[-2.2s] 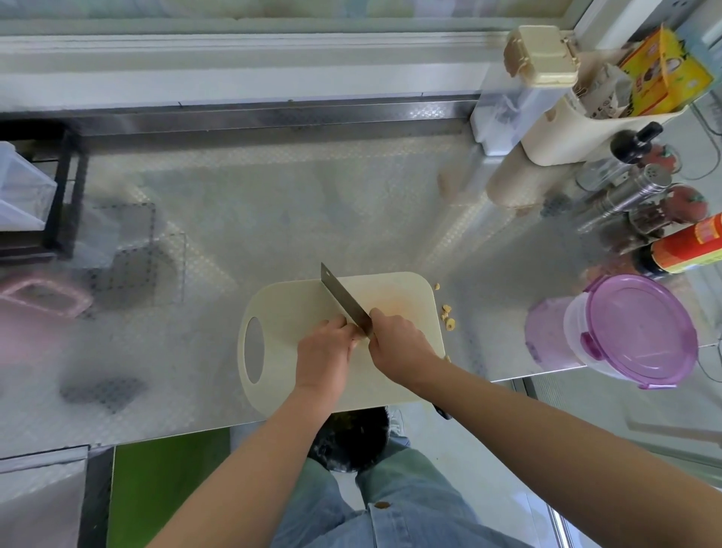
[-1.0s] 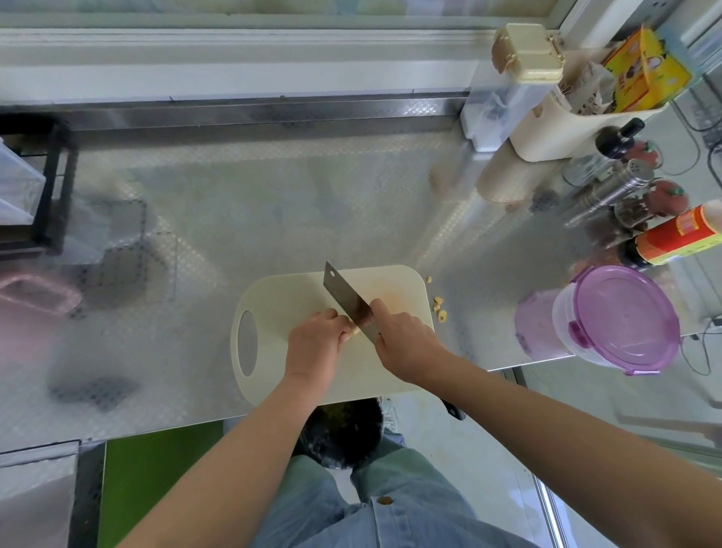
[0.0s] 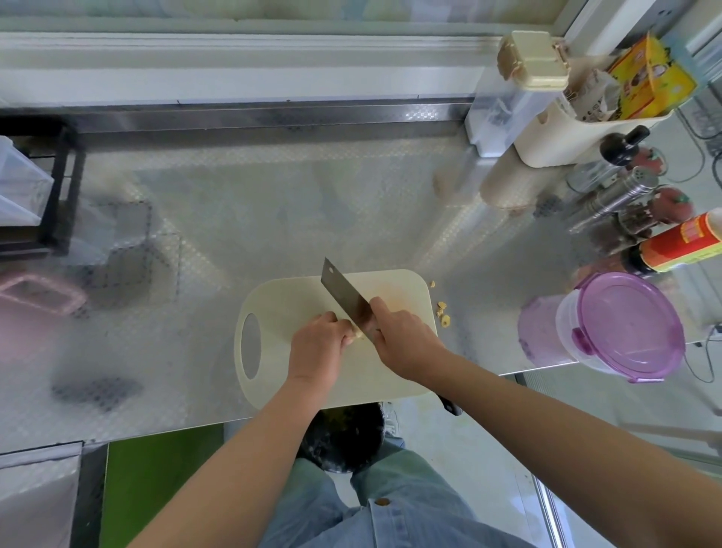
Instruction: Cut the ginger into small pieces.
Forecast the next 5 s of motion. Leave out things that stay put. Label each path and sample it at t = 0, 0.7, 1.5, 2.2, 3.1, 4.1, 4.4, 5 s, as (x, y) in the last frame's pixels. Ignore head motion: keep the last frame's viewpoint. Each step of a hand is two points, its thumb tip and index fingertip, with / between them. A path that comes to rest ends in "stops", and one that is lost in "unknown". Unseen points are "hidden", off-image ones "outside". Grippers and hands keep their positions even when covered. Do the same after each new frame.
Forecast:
kitchen cleaver with black handle: (351, 299) (347, 303) (351, 291) (351, 305) (349, 293) (341, 301) (355, 284) (350, 305)

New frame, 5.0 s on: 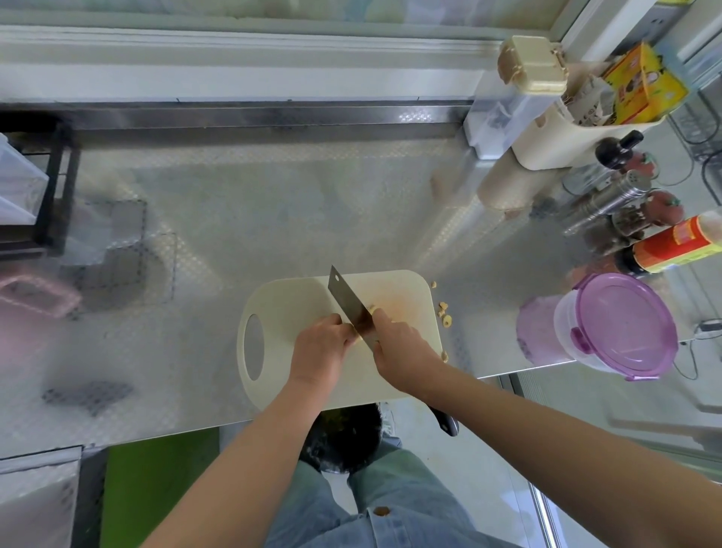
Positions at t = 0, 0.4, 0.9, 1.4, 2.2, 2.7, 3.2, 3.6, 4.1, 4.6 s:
kitchen cleaver with black handle: (354, 306) (345, 306) (356, 284) (348, 305) (344, 303) (354, 289) (336, 300) (333, 301) stops
left hand: (342, 358)/(345, 355) (350, 353)/(350, 351) (346, 350)/(356, 341) (335, 359)/(340, 357) (340, 359)/(347, 351) (335, 347)/(341, 345) (332, 347)/(334, 351) (331, 351)/(332, 353) (333, 355)/(338, 350) (331, 358)/(339, 347)
right hand: (385, 338)/(374, 319) (377, 343)/(370, 305) (374, 319)/(378, 314) (378, 334)/(371, 324) (371, 338)/(366, 308) (372, 318)/(376, 314) (363, 325)/(363, 313) (364, 327)/(357, 310) (360, 331)/(354, 316) (369, 333)/(354, 315)

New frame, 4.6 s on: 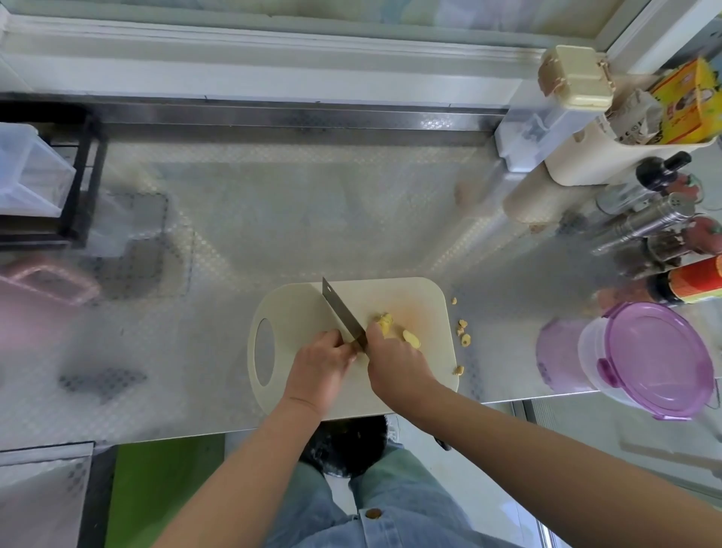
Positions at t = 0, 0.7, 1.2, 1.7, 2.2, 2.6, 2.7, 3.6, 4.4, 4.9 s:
kitchen cleaver with black handle: (346, 314) (358, 303) (351, 308) (350, 300) (401, 316) (361, 316) (358, 317) (363, 322) (358, 325) (351, 317)
piece of ginger root: (357, 347) (357, 349) (357, 349) (341, 342) (350, 350) (360, 355) stops
left hand: (344, 370)/(352, 361) (345, 369)/(349, 366) (346, 370)/(345, 369) (331, 360)/(338, 354) (342, 358)/(347, 354) (356, 369)/(354, 357) (356, 374)/(354, 361) (354, 367)/(352, 371) (343, 380)/(349, 373) (348, 375)/(353, 371)
right hand: (385, 349)/(370, 329) (373, 336)/(380, 327) (373, 337)/(377, 334) (370, 334)/(376, 334) (415, 347)/(418, 347) (385, 349)/(389, 325) (386, 347)/(387, 332) (395, 351)/(387, 332) (397, 367)/(384, 351) (383, 355)/(377, 343)

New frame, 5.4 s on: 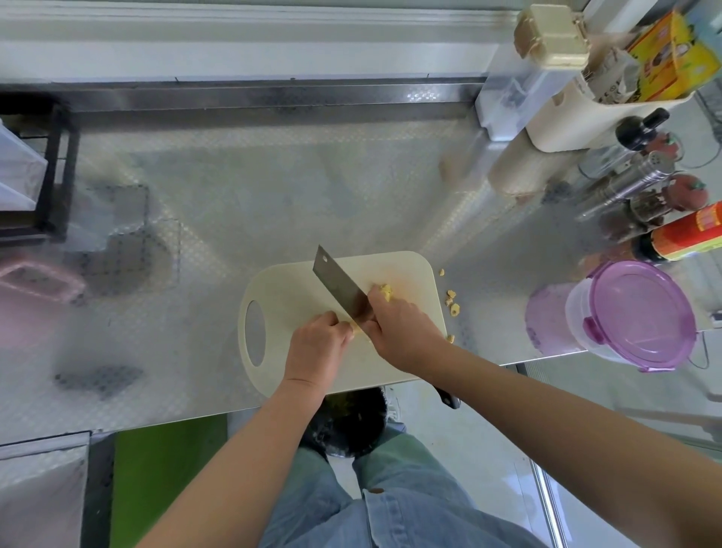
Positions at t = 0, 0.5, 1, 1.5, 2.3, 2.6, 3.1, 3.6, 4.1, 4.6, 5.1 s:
kitchen cleaver with black handle: (344, 287) (343, 293) (333, 291) (339, 284) (337, 294) (333, 291) (343, 284) (342, 297) (329, 293) (344, 286) (340, 300)
right hand: (369, 314)/(371, 300) (375, 325)/(367, 316) (365, 324)/(359, 314) (365, 313)/(368, 306) (372, 326)/(361, 316) (363, 324)/(361, 313) (367, 315)/(371, 308) (369, 324)/(370, 321) (365, 324)/(356, 314) (364, 318)/(367, 304) (373, 327)/(368, 319)

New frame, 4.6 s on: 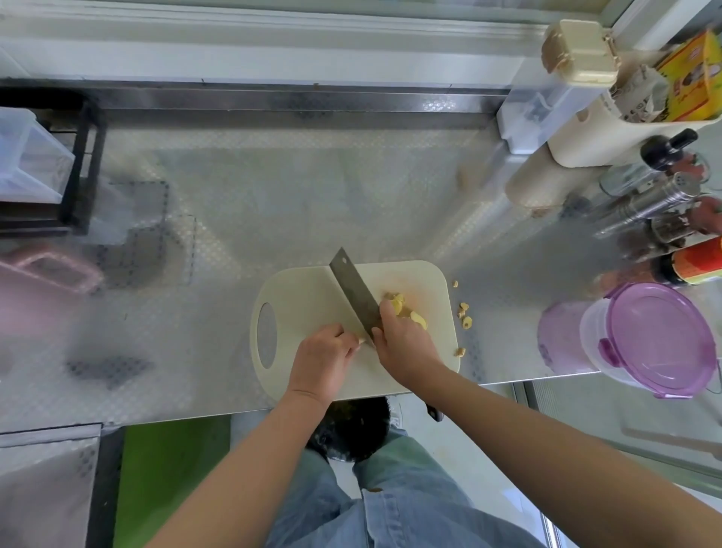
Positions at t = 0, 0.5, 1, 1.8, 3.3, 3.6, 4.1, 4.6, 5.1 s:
kitchen cleaver with black handle: (358, 293) (353, 307) (348, 304) (360, 296) (350, 306) (348, 291) (351, 306) (345, 305) (341, 304)
right hand: (376, 326)/(380, 312) (384, 336)/(380, 328) (381, 337)/(374, 328) (376, 327)/(381, 312) (379, 342)/(377, 329) (368, 322)/(374, 315) (378, 339)/(378, 330) (382, 342)/(371, 328) (377, 342)/(368, 329)

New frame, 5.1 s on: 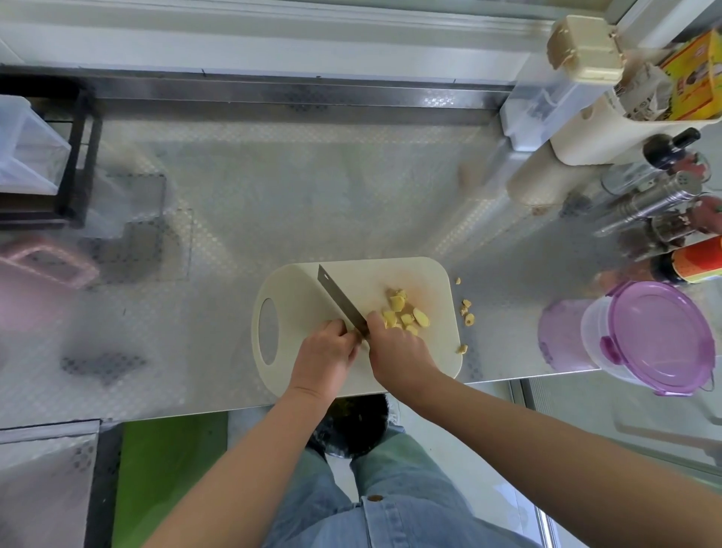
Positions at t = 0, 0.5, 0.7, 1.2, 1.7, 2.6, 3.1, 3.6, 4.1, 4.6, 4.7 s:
kitchen cleaver with black handle: (344, 301) (350, 307) (350, 309) (349, 308) (349, 307) (347, 310) (344, 305) (334, 296) (357, 267) (349, 299) (349, 302)
right hand: (380, 339)/(371, 326) (392, 349)/(379, 327) (389, 349)/(379, 328) (389, 349)/(378, 331) (390, 347)/(378, 333) (391, 346)/(376, 327) (387, 339)/(373, 324) (370, 332)/(360, 321) (374, 298)/(380, 294) (371, 331)/(379, 329) (378, 334)/(378, 327)

